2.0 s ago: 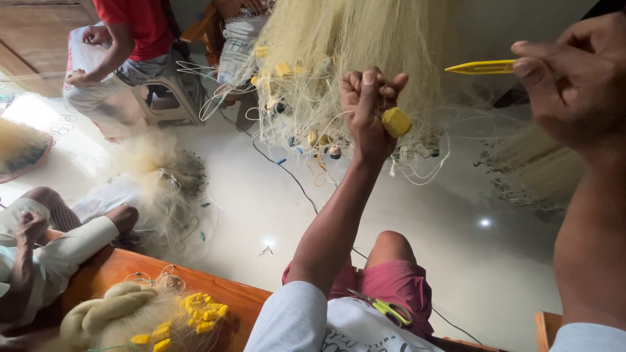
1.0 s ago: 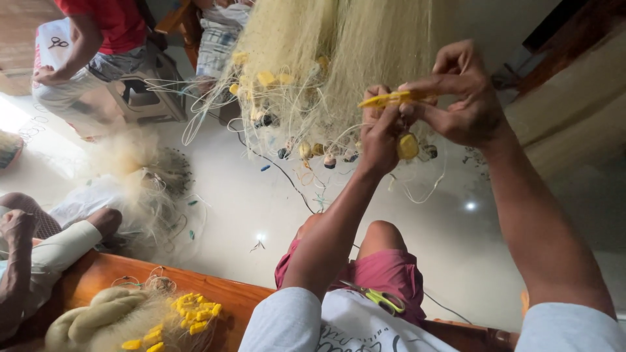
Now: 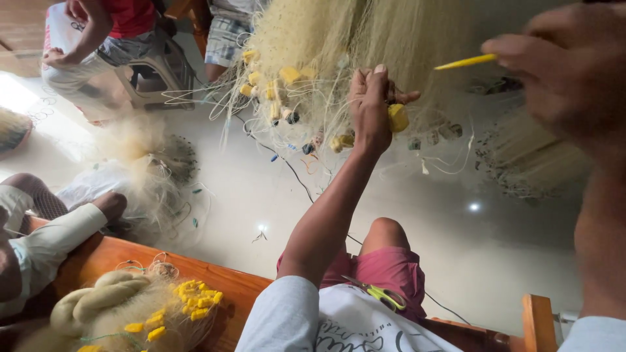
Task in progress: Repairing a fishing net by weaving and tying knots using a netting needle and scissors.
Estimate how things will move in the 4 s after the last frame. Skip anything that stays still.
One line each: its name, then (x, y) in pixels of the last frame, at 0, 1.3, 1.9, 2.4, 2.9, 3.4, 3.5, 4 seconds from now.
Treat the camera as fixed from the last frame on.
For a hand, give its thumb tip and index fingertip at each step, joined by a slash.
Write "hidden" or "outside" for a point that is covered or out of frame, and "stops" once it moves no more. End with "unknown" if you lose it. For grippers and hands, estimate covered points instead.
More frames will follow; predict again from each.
yellow netting needle: (486, 59) hidden hidden hidden hidden (450, 136) (471, 68) (443, 61)
yellow float on net line: (397, 117) (396, 132) (400, 137) (402, 138) (398, 130) (396, 122) stops
left hand: (380, 71)/(382, 78) (392, 88)/(377, 93) (401, 96)/(378, 100) (405, 94)/(381, 99) (402, 88)/(404, 74) (393, 80)/(394, 79) (379, 75)/(385, 79) (378, 68)/(389, 80)
right hand: (512, 48)/(503, 51) (612, 59)/(592, 65) unknown

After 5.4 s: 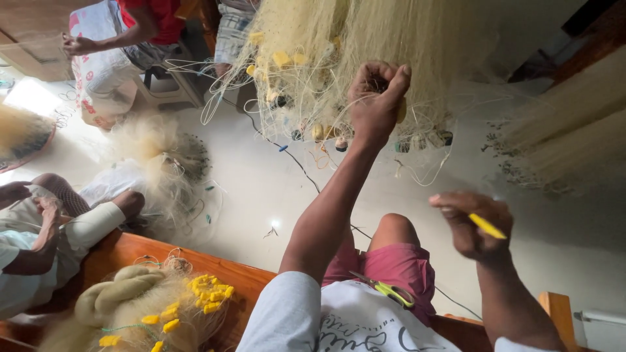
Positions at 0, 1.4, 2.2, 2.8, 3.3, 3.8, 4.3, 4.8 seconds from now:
yellow netting needle: (481, 223) (422, 36) (471, 196) (606, 194) (423, 112) (385, 107) (377, 107) (370, 101)
green-handled scissors: (382, 287) (382, 287) (382, 287) (382, 287) (382, 287) (382, 287) (382, 287) (434, 266)
yellow float on net line: (400, 110) (408, 109) (400, 123) (403, 131) (405, 154) (398, 138) (393, 137) (393, 133)
left hand: (403, 72)/(391, 79) (401, 60)/(411, 69) (407, 74)/(405, 78) (432, 95)/(419, 86) (406, 158)/(424, 69) (384, 79)/(401, 70) (377, 85)/(391, 80) (379, 83)/(391, 80)
right hand: (443, 210)/(438, 202) (419, 53)/(421, 39) (452, 201)/(448, 193) (561, 181)/(543, 178) (444, 134)/(425, 113) (438, 187)/(453, 168) (400, 301)/(392, 290) (441, 276)/(428, 265)

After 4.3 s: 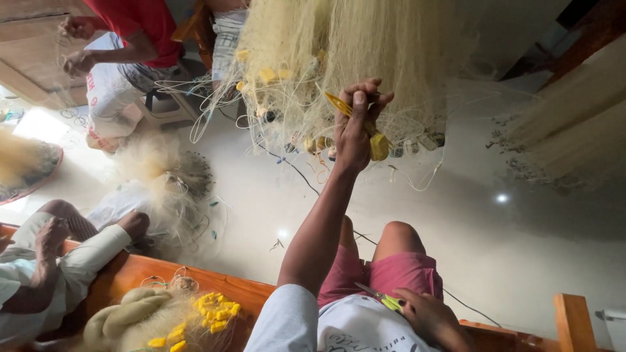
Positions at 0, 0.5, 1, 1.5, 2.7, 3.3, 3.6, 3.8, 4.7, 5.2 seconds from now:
yellow netting needle: (360, 118) (351, 113) (360, 112) (360, 106) (412, 145) (536, 201) (496, 255) (429, 250) (561, 231) (457, 224)
green-handled scissors: (387, 301) (430, 274) (487, 104) (461, 96) (394, 350) stops
yellow float on net line: (379, 147) (377, 143) (388, 146) (391, 142) (438, 183) (400, 187) (380, 190) (455, 210) (524, 210) (409, 158)
left hand: (358, 97)/(372, 90) (358, 95)/(370, 91) (371, 92)/(384, 85) (373, 87)/(388, 78) (436, 135)/(433, 105) (436, 170)/(427, 129) (368, 180)/(367, 150) (416, 191)/(430, 170) (361, 195)/(377, 175) (397, 198)/(412, 172)
right hand: (404, 308)/(396, 297) (442, 280)/(429, 270) (509, 108)/(506, 76) (478, 105)/(469, 67) (473, 191)/(480, 174) (537, 209)/(537, 204) (506, 238)/(484, 223) (469, 229)/(424, 211) (585, 195)/(573, 191) (496, 193)/(443, 192)

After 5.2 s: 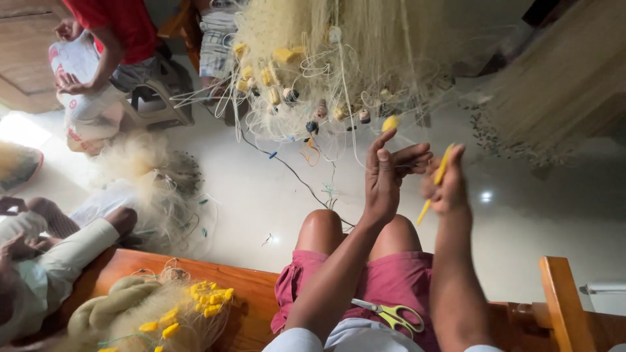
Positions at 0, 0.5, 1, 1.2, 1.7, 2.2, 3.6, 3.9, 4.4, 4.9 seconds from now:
yellow netting needle: (437, 182) (473, 154) (472, 160) (469, 161) (456, 166) (439, 173) (441, 175) (439, 175) (438, 177) (426, 307)
green-handled scissors: (386, 311) (386, 311) (386, 311) (386, 311) (386, 311) (386, 311) (386, 311) (386, 311) (386, 311) (380, 291)
yellow float on net line: (390, 124) (514, 107) (512, 125) (510, 124) (487, 131) (468, 137) (472, 141) (470, 141) (455, 127) (402, 114)
left hand: (379, 151)/(392, 129) (370, 129)/(383, 116) (356, 131)/(368, 121) (365, 132)/(376, 122) (367, 114)/(371, 108) (380, 93)/(360, 105) (376, 95)/(358, 104) (373, 94)/(357, 104) (375, 96)/(362, 105) (363, 98)/(358, 105)
right hand: (470, 148)/(423, 154) (490, 126)/(490, 122) (496, 132)/(491, 126) (496, 132)/(488, 127) (473, 139)/(471, 135) (453, 145)/(452, 142) (455, 148)/(456, 147) (455, 149)/(454, 147) (448, 148)/(446, 147) (397, 309)/(397, 302)

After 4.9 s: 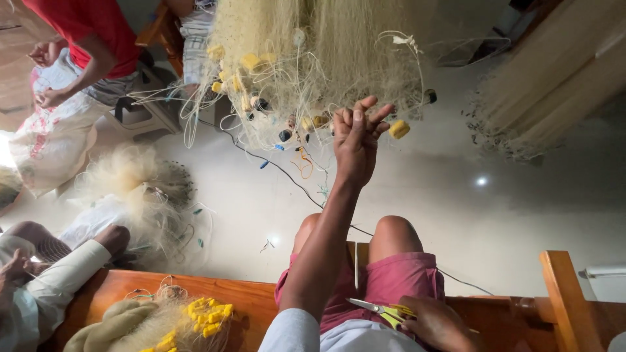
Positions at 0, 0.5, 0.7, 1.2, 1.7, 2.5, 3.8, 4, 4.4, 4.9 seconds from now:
yellow netting needle: (435, 322) (446, 322) (441, 270) (447, 196) (443, 186) (432, 190) (440, 198) (436, 201) (430, 206) (425, 206)
green-handled scissors: (387, 311) (394, 310) (426, 267) (412, 180) (405, 172) (432, 159) (466, 178) (463, 182) (459, 185) (451, 185)
yellow float on net line: (399, 129) (406, 125) (398, 127) (397, 127) (390, 129) (394, 134) (416, 146) (414, 148) (410, 151) (400, 153)
left hand: (357, 114)/(352, 121) (392, 115)/(359, 119) (379, 116)/(355, 124) (370, 119)/(352, 128) (366, 122)/(350, 131) (350, 125)/(360, 128) (356, 145)/(361, 131) (351, 143)/(356, 136) (335, 147)/(342, 147) (342, 149)/(336, 151)
right hand: (405, 325)/(405, 318) (406, 316)/(409, 321) (429, 279)/(417, 255) (422, 206)/(404, 181) (419, 194)/(404, 171) (414, 178)/(417, 159) (441, 169)/(459, 168) (435, 175)/(455, 171) (431, 179)/(451, 174) (419, 180)/(438, 174)

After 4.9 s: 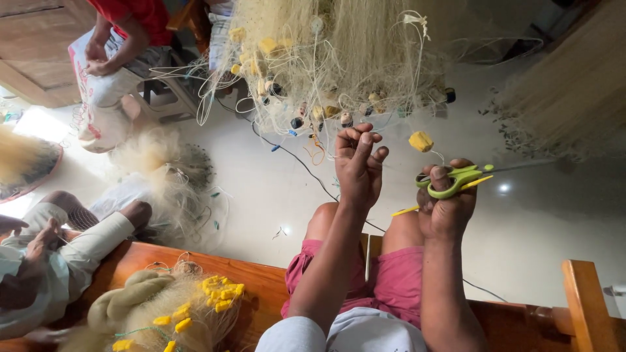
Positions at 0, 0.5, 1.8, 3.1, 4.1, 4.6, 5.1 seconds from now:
yellow netting needle: (443, 197) (425, 193) (414, 153) (404, 176) (451, 168) (389, 143) (384, 126)
green-handled scissors: (471, 172) (449, 168) (399, 139) (411, 143) (459, 148) (371, 139) (371, 118)
yellow float on net line: (421, 142) (399, 145) (355, 154) (362, 142) (327, 131) stops
left hand: (363, 135)/(357, 137) (335, 132)/(328, 137) (343, 143)/(335, 148) (335, 141)/(326, 142) (330, 155)/(331, 147) (354, 162)/(347, 152) (336, 154)/(334, 144)
right hand: (439, 170)/(459, 165) (415, 169)/(436, 162) (402, 147)/(397, 122) (391, 155)/(397, 146) (409, 159)/(429, 140) (375, 162)/(367, 136) (384, 131)/(368, 107)

